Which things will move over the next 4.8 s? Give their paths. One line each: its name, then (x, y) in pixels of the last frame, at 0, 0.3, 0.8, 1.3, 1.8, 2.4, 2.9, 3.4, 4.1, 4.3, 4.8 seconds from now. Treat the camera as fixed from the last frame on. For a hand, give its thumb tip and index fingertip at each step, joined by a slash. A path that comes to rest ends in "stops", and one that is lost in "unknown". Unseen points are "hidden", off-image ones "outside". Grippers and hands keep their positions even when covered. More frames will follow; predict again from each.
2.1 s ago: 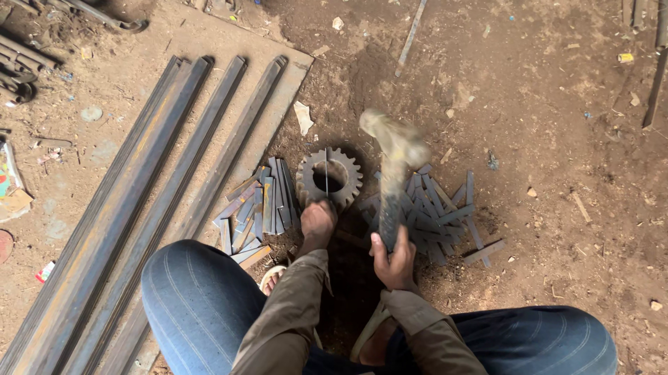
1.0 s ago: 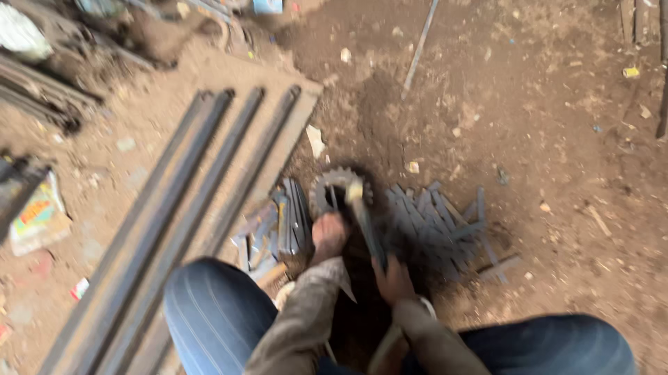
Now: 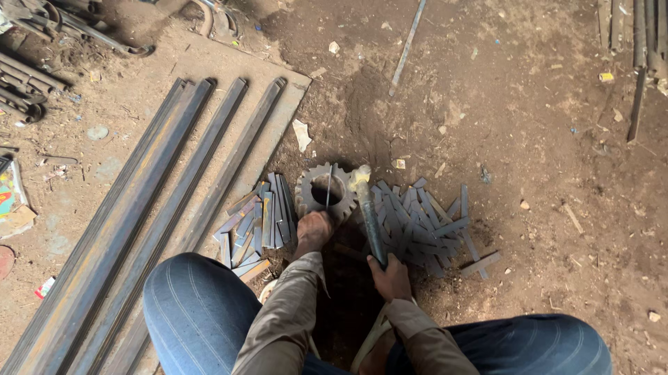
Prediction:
ball-peen hammer with dark handle: (368, 214) (388, 187) (368, 208) (360, 208) (372, 211) (406, 203) (371, 212) (368, 212) (370, 215) (376, 220) (366, 215)
short flat grey metal strip: (329, 189) (328, 187) (323, 193) (330, 183) (334, 181) (334, 188) (329, 184) (335, 178) (336, 189) (336, 189) (316, 165)
left hand: (326, 214)/(322, 223) (327, 215)/(321, 221) (323, 218)/(318, 224) (325, 201)/(339, 215) (337, 188)/(330, 199) (329, 213)/(327, 222) (327, 209)/(323, 218) (331, 196)/(320, 199) (334, 152)/(318, 150) (333, 157)/(323, 148) (294, 178)/(297, 173)
right hand: (369, 258)/(379, 269) (369, 240)/(375, 236) (370, 252)/(384, 247) (365, 253)/(379, 250) (369, 254)/(379, 259) (375, 252)/(387, 246) (376, 259)/(391, 259) (371, 258)/(390, 246) (374, 262)/(393, 260) (372, 259)/(388, 257) (362, 257)/(371, 262)

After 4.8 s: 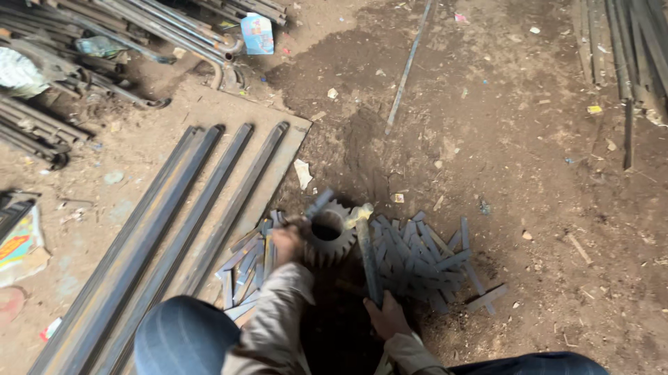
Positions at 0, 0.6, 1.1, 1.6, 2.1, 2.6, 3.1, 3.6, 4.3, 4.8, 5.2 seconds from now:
ball-peen hammer with dark handle: (367, 254) (369, 256) (368, 254) (393, 241) (363, 260) (366, 259) stops
short flat grey metal strip: (316, 206) (323, 231) (331, 222) (338, 222) (329, 225) (328, 201) (322, 224) (316, 229) (326, 228) (327, 240) (322, 229)
left hand: (295, 220)/(298, 215) (328, 224)/(330, 225) (325, 245)/(321, 241) (324, 251)/(324, 253) (326, 241)/(323, 247) (328, 219)/(332, 230) (328, 233)/(319, 221) (308, 221)/(299, 229) (325, 250)/(313, 247) (326, 226)/(336, 232) (333, 249)/(312, 253)
right hand: (365, 298)/(374, 304) (369, 303)/(384, 302) (376, 300)/(386, 300) (382, 297)/(394, 288) (375, 307)/(390, 307) (370, 310)/(388, 310) (370, 307)/(388, 307) (367, 308)/(383, 311) stops

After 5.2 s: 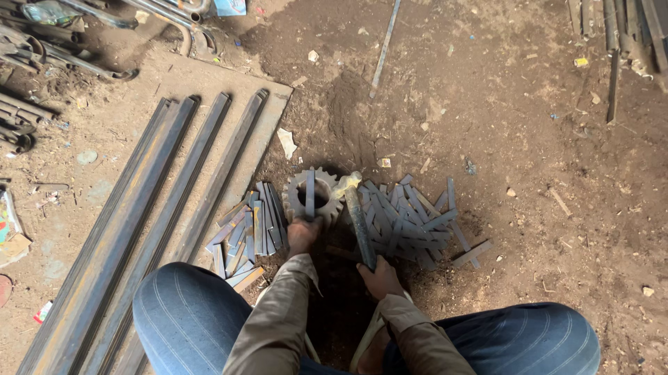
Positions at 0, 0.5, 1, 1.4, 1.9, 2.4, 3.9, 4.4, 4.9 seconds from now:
ball-peen hammer with dark handle: (358, 221) (356, 221) (358, 223) (350, 222) (372, 207) (355, 218) (366, 214) (357, 219) (357, 223)
short flat grey metal strip: (310, 195) (310, 190) (313, 190) (311, 187) (314, 188) (305, 187) (319, 191) (320, 196) (297, 192)
left hand: (321, 213)/(301, 219) (307, 193)/(319, 209) (317, 191)/(320, 206) (307, 217)/(301, 221) (306, 216)/(303, 220) (304, 210)/(294, 215) (317, 212)/(310, 215) (320, 187)/(330, 198) (292, 210)/(299, 215)
right hand: (358, 265)/(370, 271) (357, 267)/(371, 270) (359, 270)/(372, 272) (353, 268)/(366, 269) (352, 252)/(365, 247) (361, 265)/(375, 265) (368, 259)/(384, 255) (366, 267)/(383, 260) (363, 268)/(378, 266)

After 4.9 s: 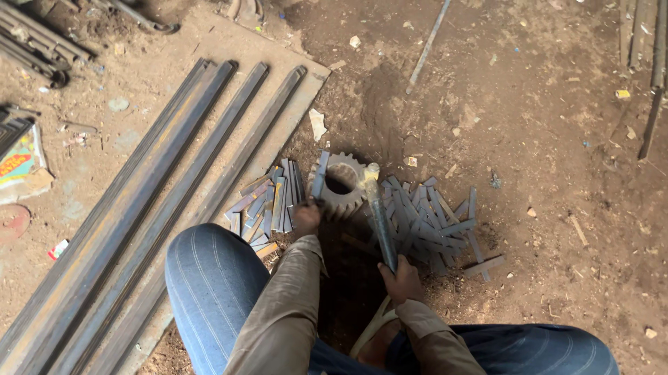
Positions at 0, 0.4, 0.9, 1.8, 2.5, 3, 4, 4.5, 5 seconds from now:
ball-peen hammer with dark handle: (379, 217) (377, 196) (380, 160) (372, 204) (384, 212) stops
short flat grey metal strip: (319, 176) (321, 176) (317, 181) (335, 169) (333, 174) (328, 174) (330, 185) (334, 179) (337, 173)
left hand: (312, 193)/(317, 200) (314, 196)/(314, 202) (314, 200)/(310, 210) (328, 189)/(321, 198) (329, 167)/(343, 184) (333, 194)/(327, 200) (339, 192)/(339, 197) (335, 171)/(346, 176) (330, 175)/(343, 182)
right hand: (379, 262)/(393, 263) (370, 251)/(376, 248) (382, 229)/(386, 219) (388, 248)/(390, 251) (397, 258)/(401, 265) (390, 266)/(399, 262) stops

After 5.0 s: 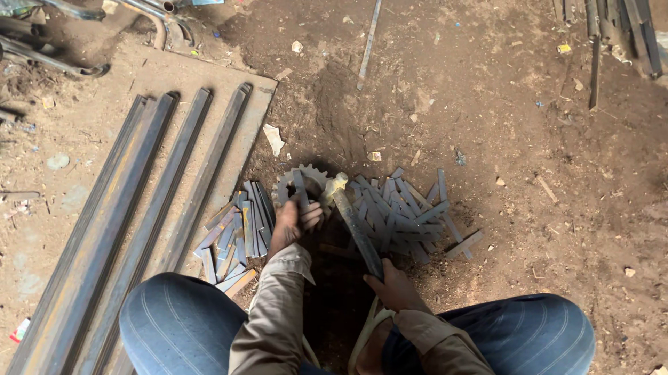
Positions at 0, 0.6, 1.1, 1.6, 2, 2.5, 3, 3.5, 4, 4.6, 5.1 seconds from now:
ball-peen hammer with dark handle: (353, 224) (349, 226) (347, 223) (346, 203) (342, 194) (356, 211) (352, 220) (354, 219) (359, 207) (357, 220) (360, 221)
left hand: (294, 195)/(310, 199) (291, 211)/(290, 223) (300, 218)/(298, 224) (300, 212)/(296, 221) (302, 222)/(299, 228) (300, 199)/(304, 209) (302, 186)/(307, 198) (301, 201)/(300, 209) (303, 215)/(299, 222) (306, 198)/(313, 205) (313, 183)/(318, 187)
right hand: (366, 276)/(380, 274) (358, 276)/(375, 269) (350, 268)/(362, 252) (359, 259)/(369, 248) (350, 251)/(363, 239) (365, 261)/(378, 247) (364, 269)/(379, 251) (364, 266)/(378, 262) (356, 261)/(367, 254) (364, 265)/(379, 265) (365, 272)/(382, 260)

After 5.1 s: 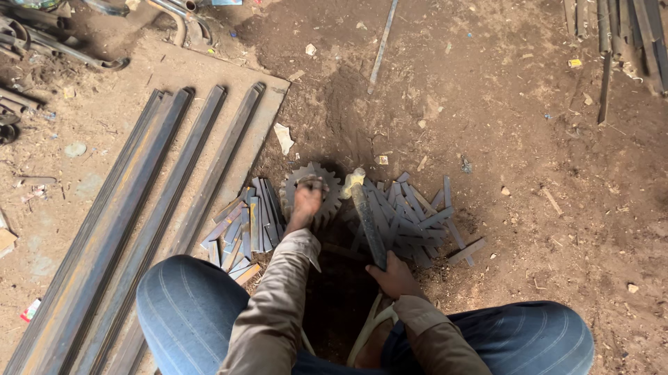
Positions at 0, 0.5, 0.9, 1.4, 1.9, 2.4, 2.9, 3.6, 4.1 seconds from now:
ball-peen hammer with dark handle: (366, 217) (359, 219) (345, 215) (341, 212) (346, 216) (354, 215) (354, 219) (363, 175) (348, 191)
short flat grey metal strip: (312, 183) (290, 193) hidden hidden hidden hidden hidden hidden hidden
short flat metal strip with rust spots: hidden hidden (241, 228) (242, 219) (281, 186) (307, 195) (310, 189) (293, 191) (296, 196)
left hand: (323, 176)/(328, 181) (306, 190)/(300, 190) (246, 245)/(238, 247) (250, 234)/(243, 231) (285, 202)/(287, 202) (300, 196)/(321, 195) (313, 196)/(319, 207) (294, 211)/(294, 224) (297, 209)/(301, 219)
right hand: (368, 267)/(387, 256) (365, 261)/(378, 235) (363, 260)/(362, 228) (361, 259)/(361, 227) (359, 260)/(366, 229) (367, 257)/(372, 226) (366, 262)/(374, 239) (367, 252)/(359, 246) (358, 248)/(362, 250)

